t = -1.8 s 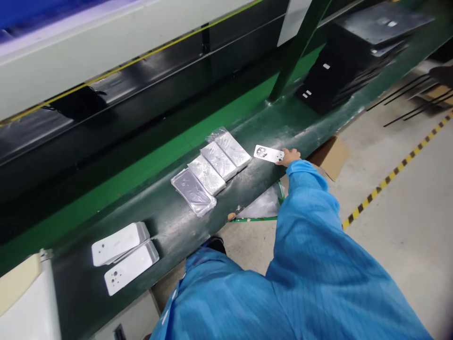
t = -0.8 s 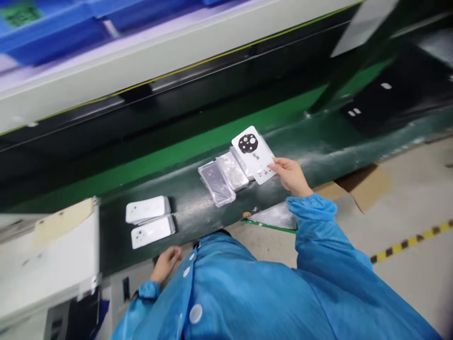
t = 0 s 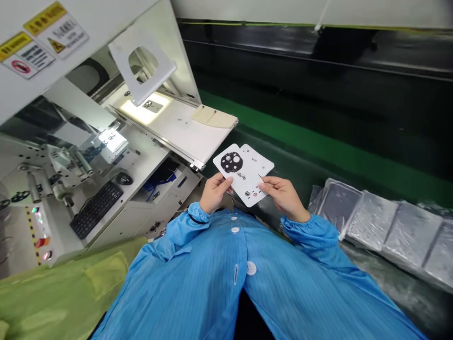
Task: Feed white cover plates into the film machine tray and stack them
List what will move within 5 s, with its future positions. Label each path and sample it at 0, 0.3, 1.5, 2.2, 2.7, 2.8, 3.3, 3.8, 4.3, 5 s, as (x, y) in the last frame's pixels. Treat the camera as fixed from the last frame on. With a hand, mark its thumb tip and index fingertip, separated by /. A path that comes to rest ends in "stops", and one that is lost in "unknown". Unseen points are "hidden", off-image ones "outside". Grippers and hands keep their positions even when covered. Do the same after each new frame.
white cover plate with black round film: (240, 176) (220, 176) (186, 169) (182, 164) (176, 166) (175, 169) (172, 181) stops
white cover plate with dark back: hidden hidden (235, 173) (236, 166) (225, 152) (213, 146) (190, 136) (189, 129) (187, 126) (185, 122)
left hand: (234, 178)/(235, 176) (213, 179)/(216, 178) (179, 170)/(183, 172) (176, 166)/(179, 170) (172, 167)/(174, 172) (170, 170)/(173, 175) (167, 182)/(170, 187) stops
right hand: (259, 186)/(255, 183) (237, 183)/(234, 181) (241, 186)/(242, 179) (249, 174)/(248, 172) (239, 156)/(243, 160) (228, 149)/(229, 150) (201, 149)/(200, 142) (191, 149)/(199, 140) unknown

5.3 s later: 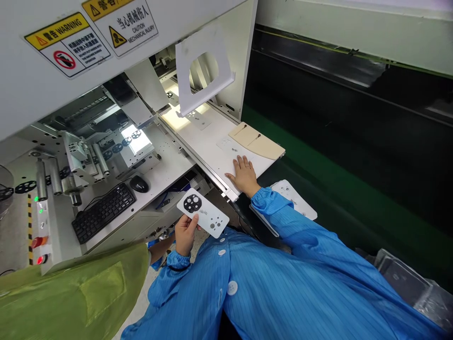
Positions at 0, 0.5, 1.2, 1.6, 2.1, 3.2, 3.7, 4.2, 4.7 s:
white cover plate with black round film: (202, 212) (206, 208) (219, 218) (217, 220) (220, 223) (225, 226) (228, 225) (231, 225) (232, 224)
white cover plate with dark back: (231, 147) (218, 161) stops
left hand: (198, 214)/(198, 217) (202, 211)/(201, 214) (206, 217)/(211, 215) (213, 222)/(215, 227) (217, 226)/(217, 235) (220, 228)/(220, 237) (223, 227)/(223, 236) (225, 226)/(226, 233) (224, 225)/(225, 232)
right hand: (226, 172)/(234, 160) (225, 179)/(223, 174) (220, 202)/(217, 204) (215, 221)/(212, 218) (219, 224)/(213, 222) (223, 225)/(218, 224) (226, 222)/(221, 221) (228, 222)/(224, 221) (232, 218)/(228, 219)

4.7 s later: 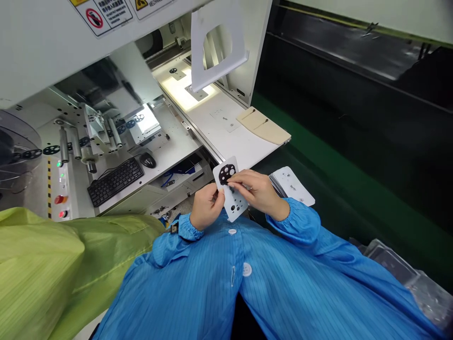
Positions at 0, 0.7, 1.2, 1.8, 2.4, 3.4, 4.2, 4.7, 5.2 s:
white cover plate with black round film: (231, 189) (211, 190) (215, 192) (210, 192) (204, 190) (206, 189) (205, 191) (214, 184) (226, 187)
white cover plate with dark back: hidden (265, 194) (267, 195) (267, 168) (247, 142) (245, 137) (244, 135) (237, 128) (237, 128)
left hand: (223, 190)/(224, 198) (205, 190)/(205, 197) (209, 191)/(209, 198) (204, 192)/(204, 199) (198, 191)/(200, 198) (199, 189)/(201, 195) (198, 191)/(200, 197) (207, 182)/(208, 188) (219, 185)/(219, 190)
right hand: (232, 183)/(227, 184) (265, 205)/(267, 195) (270, 206)/(269, 201) (277, 176)/(275, 172) (234, 160)/(240, 149) (232, 155)/(242, 144) (232, 153)/(241, 142) (226, 176)/(222, 175) (235, 170)/(231, 172)

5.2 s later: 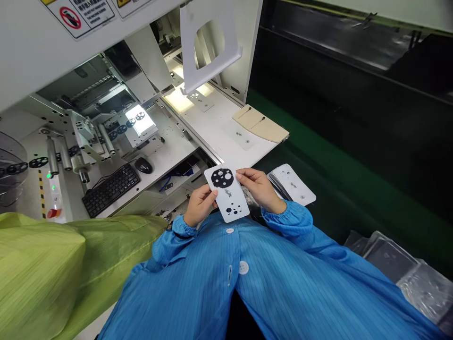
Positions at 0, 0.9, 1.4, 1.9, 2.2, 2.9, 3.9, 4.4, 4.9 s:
white cover plate with black round film: (226, 193) (229, 201) (233, 202) (234, 199) (236, 199) (239, 202) (237, 204) (239, 203) (241, 208)
left hand: (219, 191)/(219, 195) (220, 193)/(226, 194) (224, 193)/(229, 195) (225, 190)/(230, 192) (228, 193)/(231, 195) (225, 189)/(230, 194) (221, 188)/(226, 193) (229, 195)/(235, 196) (230, 193)/(234, 198)
right hand: (235, 175)/(231, 176) (232, 185)/(227, 185) (236, 185)/(232, 188) (238, 184)/(233, 184) (240, 184)/(237, 185) (242, 187)/(239, 187) (243, 191)/(239, 192) stops

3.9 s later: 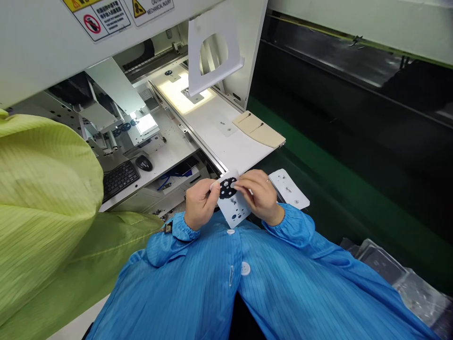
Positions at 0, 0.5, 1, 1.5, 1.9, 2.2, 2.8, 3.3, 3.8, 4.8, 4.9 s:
left hand: (217, 183)/(222, 189) (224, 190)/(230, 192) (225, 189)/(229, 194) (227, 189)/(231, 194) (230, 192)/(233, 195) (228, 189)/(232, 194) (228, 190)/(233, 194) (226, 187)/(229, 194) (228, 191)/(233, 194) (225, 191)/(230, 195) (225, 189)/(228, 195)

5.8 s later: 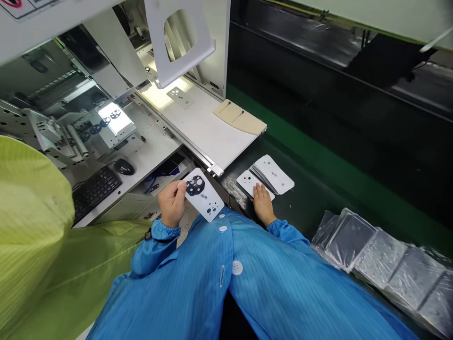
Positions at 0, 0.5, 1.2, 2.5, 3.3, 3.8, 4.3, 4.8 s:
white cover plate with black round film: (203, 195) (202, 191) (193, 184) (204, 175) (221, 194) stops
white cover plate with dark back: (253, 186) (257, 181) (220, 139) (212, 122) stops
left hand: (184, 182)/(188, 186) (184, 179)/(189, 183) (177, 173)/(181, 180) (194, 160)/(199, 168) (210, 174)/(214, 183) (212, 177)/(217, 184) (211, 175)/(214, 186) (212, 178)/(218, 183)
right hand: (253, 198)/(253, 188) (266, 187)/(264, 183) (205, 147)/(214, 135) (201, 167)/(198, 161) (219, 180)/(214, 180) (220, 179)/(215, 178) (221, 181)/(217, 184) (219, 179)/(215, 180)

